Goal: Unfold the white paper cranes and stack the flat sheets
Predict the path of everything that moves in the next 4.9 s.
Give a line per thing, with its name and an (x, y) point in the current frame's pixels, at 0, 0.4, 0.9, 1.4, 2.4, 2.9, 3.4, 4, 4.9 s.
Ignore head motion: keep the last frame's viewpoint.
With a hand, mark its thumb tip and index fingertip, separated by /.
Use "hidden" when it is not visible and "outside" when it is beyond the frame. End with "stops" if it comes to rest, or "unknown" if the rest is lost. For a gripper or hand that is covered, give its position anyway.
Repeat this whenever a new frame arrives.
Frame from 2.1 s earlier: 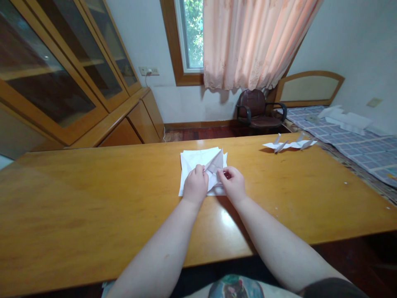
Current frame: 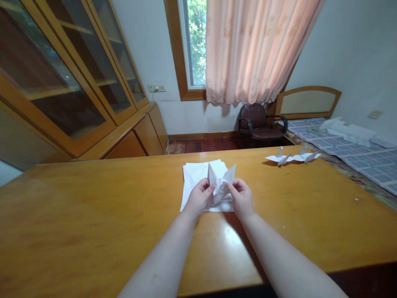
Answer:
white paper crane sheet: (220, 185) (215, 185) (219, 181) (213, 183) (214, 187) (217, 188) (217, 179) (205, 184) (207, 180)
left hand: (217, 185)/(214, 188) (198, 177)/(198, 182) (205, 178)/(203, 182) (196, 176)/(197, 174) (198, 185)/(203, 174) (197, 176)/(197, 177) (197, 178)/(192, 171) (189, 186)/(189, 180) (210, 185)/(192, 173)
right hand: (228, 184)/(229, 187) (230, 182)/(233, 188) (235, 181)/(238, 187) (236, 180)/(233, 175) (231, 177)/(209, 186) (233, 180)/(231, 173) (240, 174)/(238, 173) (210, 188)/(212, 175) (211, 172)/(212, 163)

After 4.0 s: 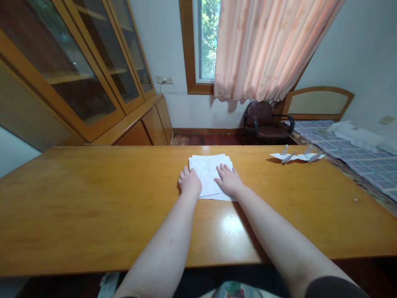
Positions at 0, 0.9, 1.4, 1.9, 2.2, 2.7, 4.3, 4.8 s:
white paper crane sheet: (210, 175) (213, 171) (216, 174) (214, 175) (212, 176) (210, 175) (200, 170) (200, 170)
white paper crane: (310, 156) (310, 156) (310, 156) (310, 156) (310, 156) (310, 156) (313, 156) (319, 156)
left hand: (194, 175)/(195, 170) (214, 176)/(198, 163) (213, 163)/(208, 157) (210, 164)/(207, 156) (209, 163)/(202, 156) (203, 162)/(196, 155) (198, 177)/(194, 164) (198, 176)/(192, 163)
right hand: (214, 179)/(216, 166) (216, 164)/(216, 156) (217, 163)/(219, 156) (212, 163)/(213, 155) (215, 159)/(225, 153) (212, 185)/(215, 169) (311, 156)/(316, 157) (320, 161)/(325, 158)

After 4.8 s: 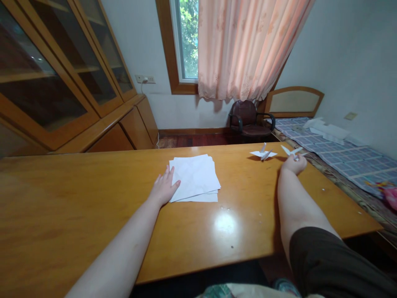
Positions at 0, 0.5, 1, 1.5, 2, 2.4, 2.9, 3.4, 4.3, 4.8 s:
white paper crane: (293, 152) (214, 161) (202, 170) (204, 171) (204, 176) (203, 176) (201, 177) (198, 179) (201, 176) (201, 177)
left hand: (178, 181)/(172, 168) (194, 178)/(187, 166) (200, 174)/(194, 163) (198, 172)/(199, 169) (199, 173)/(199, 171) (199, 172)/(200, 172) (198, 172)/(199, 171) (195, 170)/(192, 172) (197, 172)/(191, 165) (196, 171)/(188, 165)
right hand: (293, 157)/(298, 154) (221, 166)/(222, 162) (209, 171)/(212, 165) (211, 170)/(218, 165) (210, 170)/(211, 169) (209, 171)/(211, 169) (208, 173)/(210, 171) (204, 178)/(203, 177) (207, 174)/(208, 172) (206, 173)/(207, 172)

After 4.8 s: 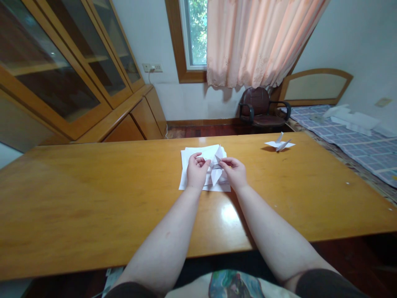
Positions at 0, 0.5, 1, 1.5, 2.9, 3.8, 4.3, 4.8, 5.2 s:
white paper crane: (216, 166) (215, 164) (213, 165) (215, 166) (217, 158) (215, 158) (221, 162) (215, 165) (212, 159)
left hand: (209, 161)/(201, 154) (208, 160)/(201, 156) (205, 159)/(197, 157) (207, 158)/(205, 158) (212, 160)/(212, 158) (213, 164)/(208, 152) (213, 163)/(214, 162) (211, 160)/(211, 161) (202, 155)/(201, 157)
right hand: (220, 163)/(220, 161) (220, 163)/(220, 162) (218, 166)/(217, 165) (220, 163)/(220, 161) (221, 161)/(220, 164) (220, 162)/(221, 160) (248, 155)/(224, 156) (216, 166)/(218, 168) (230, 156)/(230, 158)

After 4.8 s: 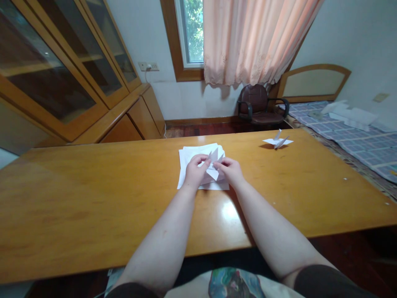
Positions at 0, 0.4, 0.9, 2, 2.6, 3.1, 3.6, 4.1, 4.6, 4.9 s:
white paper crane: (213, 164) (210, 158) (212, 163) (225, 160) (216, 158) (216, 162) (217, 157) (216, 158) stops
left hand: (209, 159)/(209, 160) (200, 154)/(199, 156) (209, 159)/(207, 157) (224, 172)/(223, 165) (214, 161)/(211, 163) (213, 161)/(209, 161) (217, 167)/(213, 161) (214, 164)/(213, 162) (209, 166)/(208, 160) (213, 165)/(209, 160)
right hand: (214, 164)/(217, 167) (228, 155)/(228, 157) (217, 162)/(216, 157) (231, 152)/(225, 156) (219, 160)/(224, 155) (220, 160)/(224, 158) (219, 161)/(224, 158) (218, 161)/(222, 157) (215, 163)/(219, 159) (216, 162)/(219, 159)

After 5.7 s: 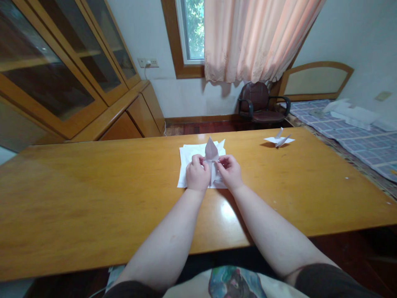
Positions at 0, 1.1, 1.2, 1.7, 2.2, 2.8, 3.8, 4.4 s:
left hand: (203, 163)/(203, 158) (215, 161)/(210, 157) (215, 161)/(210, 158) (215, 161)/(210, 158) (215, 160)/(213, 157) (214, 160)/(213, 157) stops

